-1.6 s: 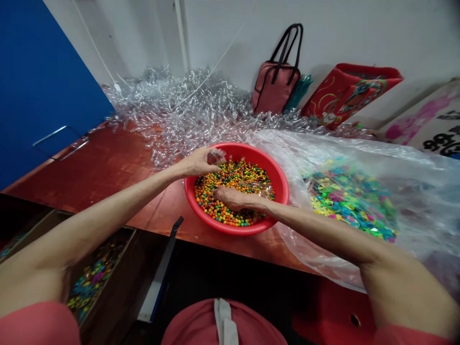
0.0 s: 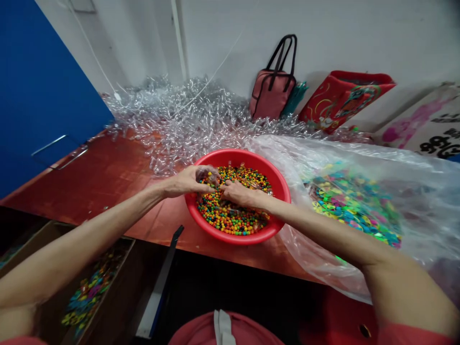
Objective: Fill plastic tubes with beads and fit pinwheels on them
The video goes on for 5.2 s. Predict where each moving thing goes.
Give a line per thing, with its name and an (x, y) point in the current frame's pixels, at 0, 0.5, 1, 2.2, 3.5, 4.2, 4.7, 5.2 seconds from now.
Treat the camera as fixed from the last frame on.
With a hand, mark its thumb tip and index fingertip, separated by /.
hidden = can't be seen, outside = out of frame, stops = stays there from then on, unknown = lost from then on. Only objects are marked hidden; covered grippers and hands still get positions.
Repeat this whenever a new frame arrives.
bunch of clear plastic tubes: (207, 177) (230, 192) (212, 166) (229, 160) (204, 165) (223, 175) (205, 166) (236, 182)
clear plastic tube: (224, 190) (248, 187) (237, 180) (242, 172) (222, 201) (246, 175) (225, 205) (251, 183)
left hand: (214, 192)/(220, 182) (221, 198)/(227, 198) (220, 179)/(219, 173) (237, 173)/(237, 168) (213, 172)/(210, 167) (236, 184)/(234, 181) (216, 175)/(216, 172) (239, 196)/(238, 194)
right hand: (226, 197)/(227, 203) (241, 199)/(234, 193) (237, 185)/(234, 186) (232, 185)/(231, 183) (221, 209)/(218, 213) (245, 181)/(243, 179) (227, 208)/(221, 215) (253, 186)/(248, 185)

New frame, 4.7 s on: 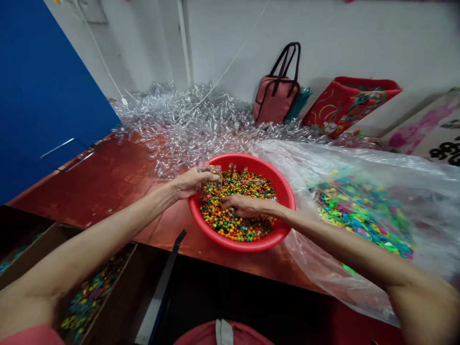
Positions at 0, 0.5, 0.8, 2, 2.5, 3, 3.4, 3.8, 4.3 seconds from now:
bunch of clear plastic tubes: (209, 170) (240, 186) (221, 172) (217, 174) (221, 172) (229, 175) (216, 172) (207, 164) (206, 165)
clear plastic tube: (229, 209) (256, 188) (239, 197) (242, 192) (231, 196) (251, 190) hidden hidden hidden
left hand: (220, 179)/(220, 176) (243, 201)/(242, 199) (231, 183)/(230, 180) (227, 186)/(228, 181) (222, 186)/(227, 183) (237, 189)/(237, 185) (228, 185)/(228, 179) (221, 174)/(217, 170) (218, 174)/(215, 170)
right hand: (231, 213)/(224, 220) (258, 191)/(253, 189) (237, 199)/(238, 202) (247, 196)/(246, 201) (234, 209)/(228, 201) (249, 199)/(247, 197) (244, 199)/(246, 198) (233, 200)/(232, 203) (225, 199)/(226, 204)

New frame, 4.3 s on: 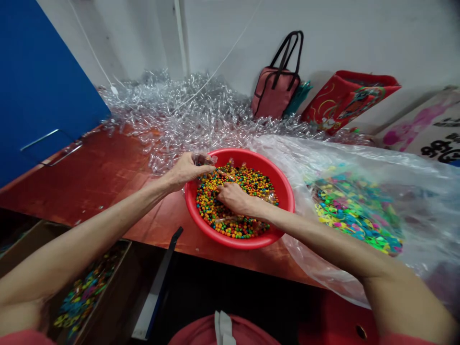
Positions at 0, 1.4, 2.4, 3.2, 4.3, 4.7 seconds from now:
bunch of clear plastic tubes: (203, 160) (224, 182) (204, 160) (205, 161) (221, 168) (232, 188)
left hand: (216, 169)/(213, 165) (219, 190)/(225, 191) (217, 164)/(215, 160) (216, 164)/(215, 160) (232, 178)/(234, 175) (224, 193)/(230, 194)
right hand: (223, 195)/(224, 200) (242, 207)/(235, 201) (224, 200)/(223, 205) (237, 173)/(240, 176) (241, 199)/(241, 208) (249, 204)/(243, 200)

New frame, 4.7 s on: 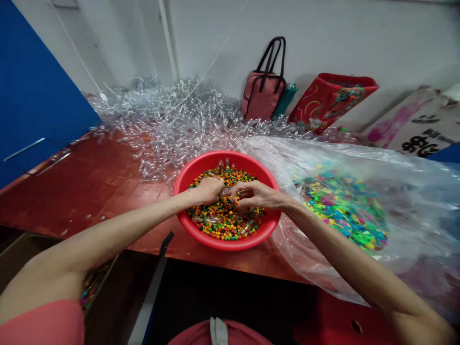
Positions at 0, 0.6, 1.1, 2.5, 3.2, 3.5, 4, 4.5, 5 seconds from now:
bunch of clear plastic tubes: (222, 191) (212, 170) (208, 163) (208, 161) (194, 167) (206, 173) (223, 187) (217, 195) (210, 196)
left hand: (215, 196)/(220, 197) (222, 183)/(222, 179) (218, 174)/(218, 165) (222, 165)/(218, 165) (211, 171)/(204, 169) (214, 186)/(214, 181) (228, 197)/(227, 195) (211, 204)/(216, 205) (202, 202)/(204, 203)
right hand: (237, 206)/(232, 202) (229, 205)/(226, 211) (215, 213)/(213, 213) unknown

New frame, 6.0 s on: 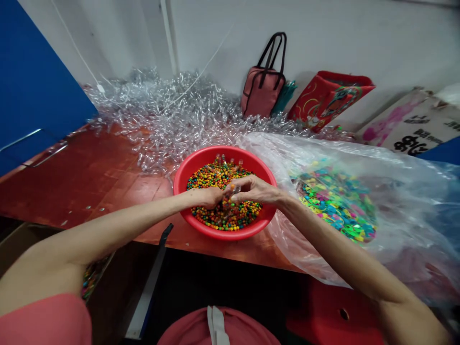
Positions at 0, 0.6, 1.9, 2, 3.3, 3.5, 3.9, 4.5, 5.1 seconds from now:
bunch of clear plastic tubes: (204, 169) (199, 170) (206, 182) (207, 189) (207, 168) (210, 171) (201, 161) (214, 168) (215, 169)
right hand: (230, 202)/(225, 199) (213, 205)/(212, 207) (238, 188)/(239, 190) (237, 192)/(239, 196) (239, 179)/(234, 175) (243, 176)/(241, 175) (225, 200)/(225, 204) (219, 208)/(214, 211) (225, 201)/(224, 205)

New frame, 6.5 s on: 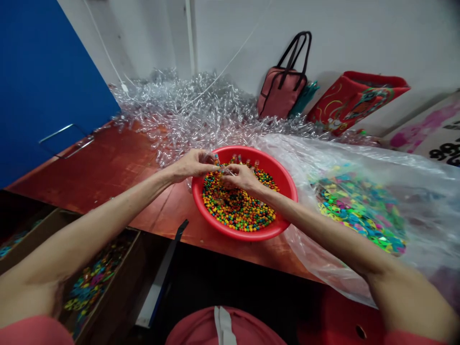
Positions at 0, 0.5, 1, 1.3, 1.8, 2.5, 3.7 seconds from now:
bunch of clear plastic tubes: (209, 158) (207, 158) (229, 164) (229, 164) (241, 179) (239, 185) (230, 184)
clear plastic tube: (226, 172) (221, 189) (247, 191) (254, 195) (260, 179) (250, 198) (244, 192)
left hand: (220, 169)/(218, 167) (217, 167)/(214, 164) (235, 174)/(230, 170) (239, 170)/(235, 168) (258, 185)/(257, 180) (255, 198)/(250, 188) (245, 197)/(237, 191)
right hand: (220, 178)/(222, 177) (215, 194)/(218, 192) (258, 197)/(246, 191) (261, 198)/(255, 199) (246, 186)/(239, 181) (238, 206)/(236, 198) (243, 199)/(238, 200)

